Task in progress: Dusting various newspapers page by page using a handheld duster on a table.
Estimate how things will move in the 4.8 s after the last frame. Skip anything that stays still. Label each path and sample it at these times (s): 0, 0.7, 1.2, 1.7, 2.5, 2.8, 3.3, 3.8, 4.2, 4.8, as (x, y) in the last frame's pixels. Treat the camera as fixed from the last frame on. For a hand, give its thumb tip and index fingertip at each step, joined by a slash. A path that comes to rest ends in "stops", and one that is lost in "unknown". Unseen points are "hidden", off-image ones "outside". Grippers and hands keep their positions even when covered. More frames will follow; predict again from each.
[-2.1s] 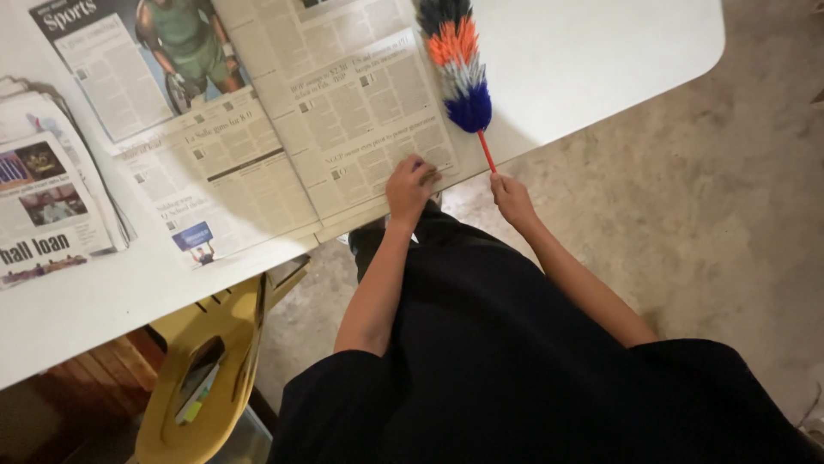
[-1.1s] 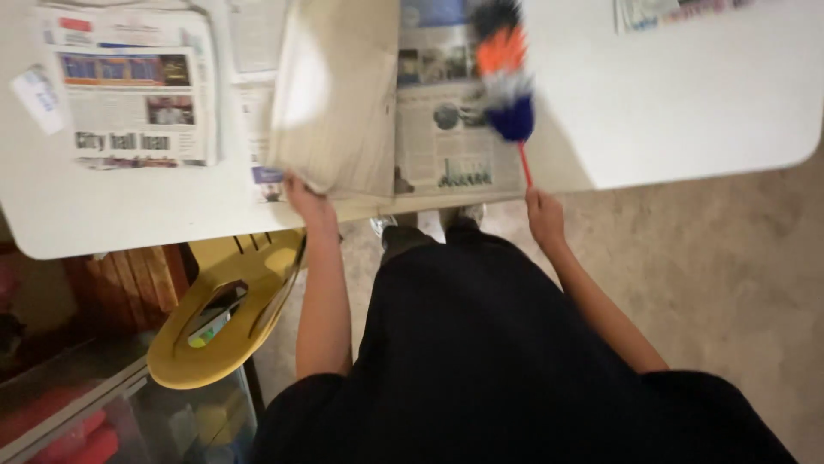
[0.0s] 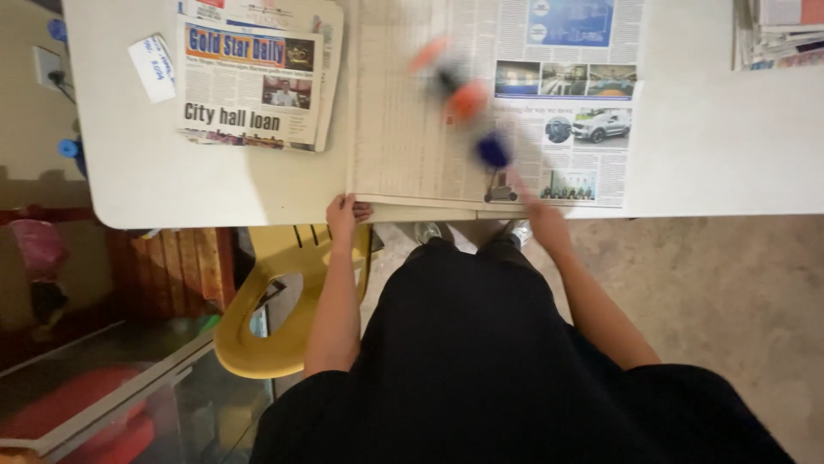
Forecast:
multicolored feather duster: (474, 116) (497, 17) (619, 18) (692, 96) (683, 117) (675, 128) (706, 91) (658, 53) (662, 51) (576, 60)
broadsheet newspaper with Sports and Lifestyle pages: (492, 84) (485, 70) (482, 71) (499, 75) (527, 83) (520, 89) (531, 93) (527, 101) (515, 104) (492, 83)
left hand: (351, 193)/(358, 198) (347, 194)/(354, 199) (347, 196)/(352, 201) (350, 184)/(359, 204) (614, 203)/(610, 193) (621, 198)/(614, 193) (625, 189)/(618, 190) (626, 213)/(625, 181) (461, 146)/(457, 163) (369, 190)/(373, 196)
right hand: (522, 202)/(523, 213) (490, 134)/(488, 134) (554, 110)/(546, 111) (633, 192)/(623, 197) (683, 225)/(668, 235) (685, 229)/(673, 244) (674, 203)/(663, 209) (625, 182)/(626, 195) (601, 175)/(589, 198) (570, 167)/(586, 147)

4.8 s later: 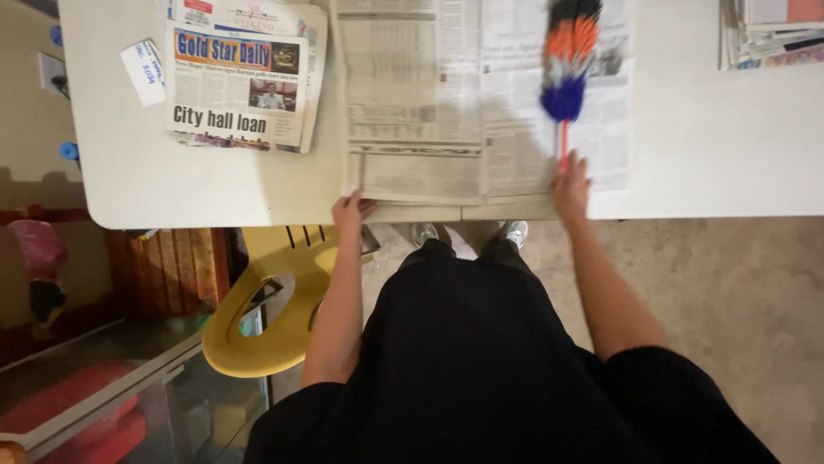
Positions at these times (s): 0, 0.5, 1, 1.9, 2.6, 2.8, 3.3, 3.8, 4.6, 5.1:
multicolored feather duster: (566, 62) (486, 109) (409, 126) outside (629, 105) (550, 154) (679, 108) (701, 76) (705, 54) (596, 97)
broadsheet newspaper with Sports and Lifestyle pages: (482, 84) (483, 76) (484, 76) (484, 71) (492, 80) (512, 77) (508, 70) (514, 81) (521, 77) (517, 82)
left hand: (357, 189)/(361, 196) (357, 196)/(360, 197) (350, 196)/(355, 198) (345, 195)/(353, 200) (364, 180)/(369, 197) (469, 170)/(463, 180) (608, 186)/(603, 174) (609, 180)/(603, 176) (588, 154)/(587, 154) (410, 174)/(411, 185)
right hand: (560, 169)/(576, 150) (515, 213)/(511, 222) (473, 223)/(477, 215) (546, 116)/(539, 114) (619, 220)/(616, 223) (619, 234)/(620, 238) (684, 214)/(669, 223) (671, 187)/(661, 190) (653, 174)/(649, 187) (636, 204)/(624, 215)

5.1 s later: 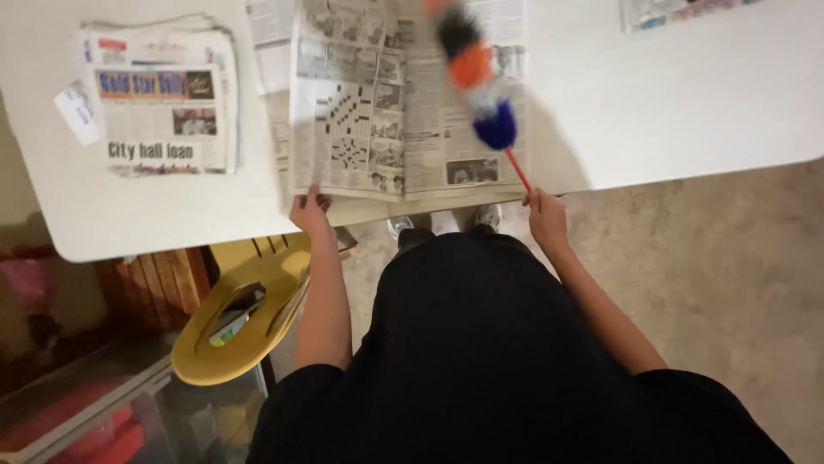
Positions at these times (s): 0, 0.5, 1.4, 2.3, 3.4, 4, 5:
multicolored feather duster: (479, 88) (473, 69) (332, 90) outside (587, 111) (559, 88) (363, 94)
broadsheet newspaper with Sports and Lifestyle pages: (406, 80) (389, 86) (377, 79) (376, 75) (378, 90) (352, 101) (302, 114)
left hand: (312, 184)/(313, 195) (277, 207)/(280, 210) (265, 209)/(277, 214) (270, 212)/(280, 216) (485, 202)/(482, 181) (351, 171)/(352, 170) (277, 225)/(291, 237)
right hand: (533, 192)/(528, 203) (495, 189)/(490, 200) (393, 182)/(401, 187) (484, 97)/(481, 106) (595, 225)/(590, 240) (585, 202)/(583, 217) (409, 196)/(418, 201)

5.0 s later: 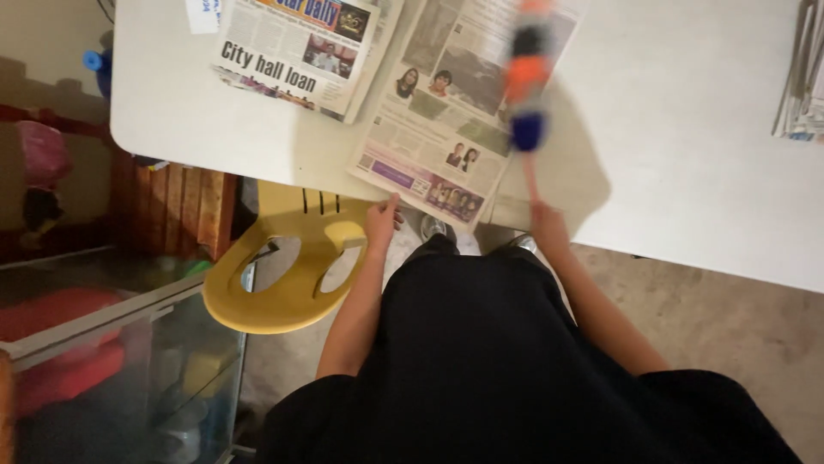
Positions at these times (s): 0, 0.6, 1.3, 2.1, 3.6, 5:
multicolored feather duster: (525, 93) (452, 69) (618, 117) (619, 106) stops
broadsheet newspaper with Sports and Lifestyle pages: (463, 93) (477, 85) (477, 97) (472, 112) (652, 115) outside
left hand: (396, 195)/(400, 210) (378, 185)/(369, 196) (397, 176)/(385, 167) (335, 138)/(378, 137) (661, 104)/(657, 88) (573, 173)/(583, 157)
right hand: (533, 205)/(535, 212) (527, 143)/(529, 146) (613, 225)/(615, 232) (525, 162)/(530, 145) (709, 206)/(711, 194) (616, 209)/(613, 200)

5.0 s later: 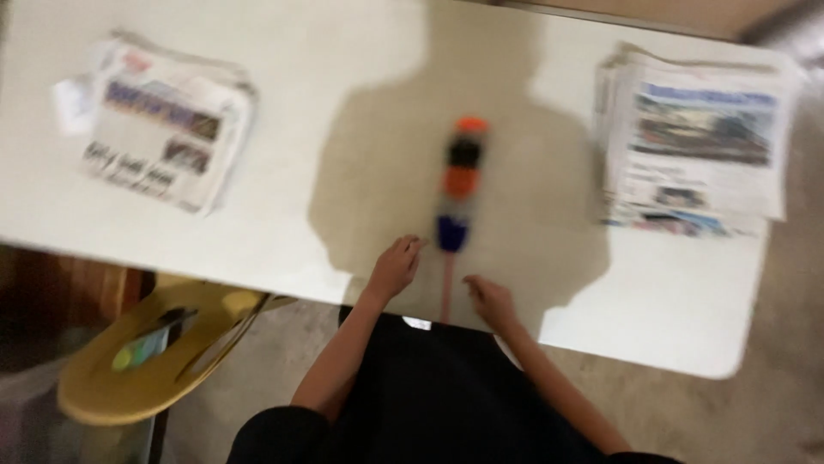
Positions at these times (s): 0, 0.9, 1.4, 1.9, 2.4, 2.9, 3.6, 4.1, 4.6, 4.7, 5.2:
multicolored feather duster: (458, 196) (458, 196) (458, 196) (458, 196) (458, 196) (458, 196) (495, 204) (447, 159) (416, 178) (487, 149) (366, 229)
Gold Star Daily newspaper: (154, 142) (155, 136) (224, 187) (309, 211) (364, 195) (375, 189) (411, 180) (424, 148) (417, 160) (412, 162) (402, 163)
left hand: (418, 257)/(425, 243) (205, 212)/(204, 187) (259, 245)/(268, 243) (244, 215)/(234, 198) (284, 190)/(282, 186) (276, 152)/(291, 142) (363, 181)/(364, 172) (377, 214)/(361, 172) (358, 246)/(362, 211) (354, 251)/(358, 215) (320, 228)/(320, 225)
right hand: (470, 289)/(466, 280) (280, 241)/(281, 243) (286, 227)/(291, 230) (369, 239)/(379, 243) (452, 212)/(456, 207) (440, 193)/(448, 183) (470, 292)/(480, 296) (479, 263)/(485, 257) (469, 260)/(472, 262) (469, 246)/(471, 257) (425, 305)/(431, 306)

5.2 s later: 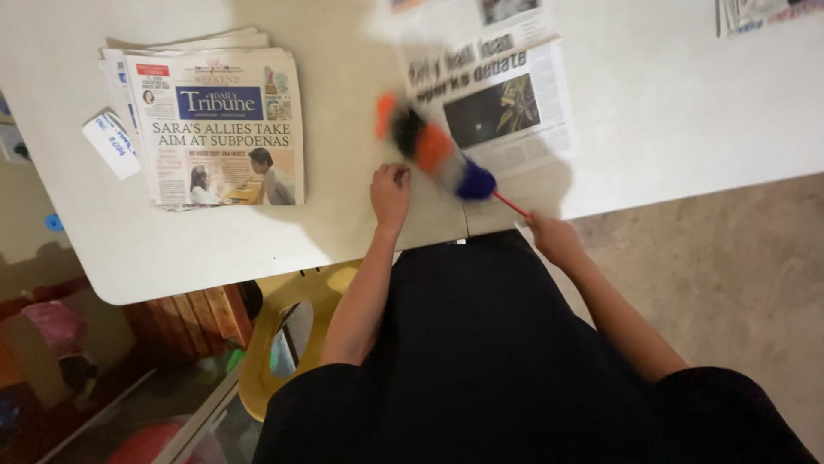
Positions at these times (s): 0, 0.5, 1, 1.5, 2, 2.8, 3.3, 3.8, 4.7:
multicolored feather duster: (444, 161) (545, 96) (559, 131) (630, 51) (639, 20) (647, 19) (640, 24) (668, 24) (551, 40)
Gold Star Daily newspaper: (479, 67) (479, 67) (538, 61) (538, 61) (539, 64) (545, 75) (546, 75) (543, 78) (464, 91)
left hand: (408, 173)/(405, 170) (430, 166)/(430, 162) (496, 170)/(499, 149) (486, 168)/(495, 148) (569, 173)/(577, 157) (600, 177)/(600, 160) (588, 154)/(585, 140) (581, 154)/(572, 151) (361, 169)/(365, 167)
right hand: (536, 215)/(539, 215) (566, 205)/(563, 212) (616, 214)/(613, 211) (651, 162)/(650, 173) (641, 131)/(646, 123) (611, 143)/(615, 146) (604, 145)/(609, 152) (617, 144)/(621, 152) (575, 154)/(572, 147)

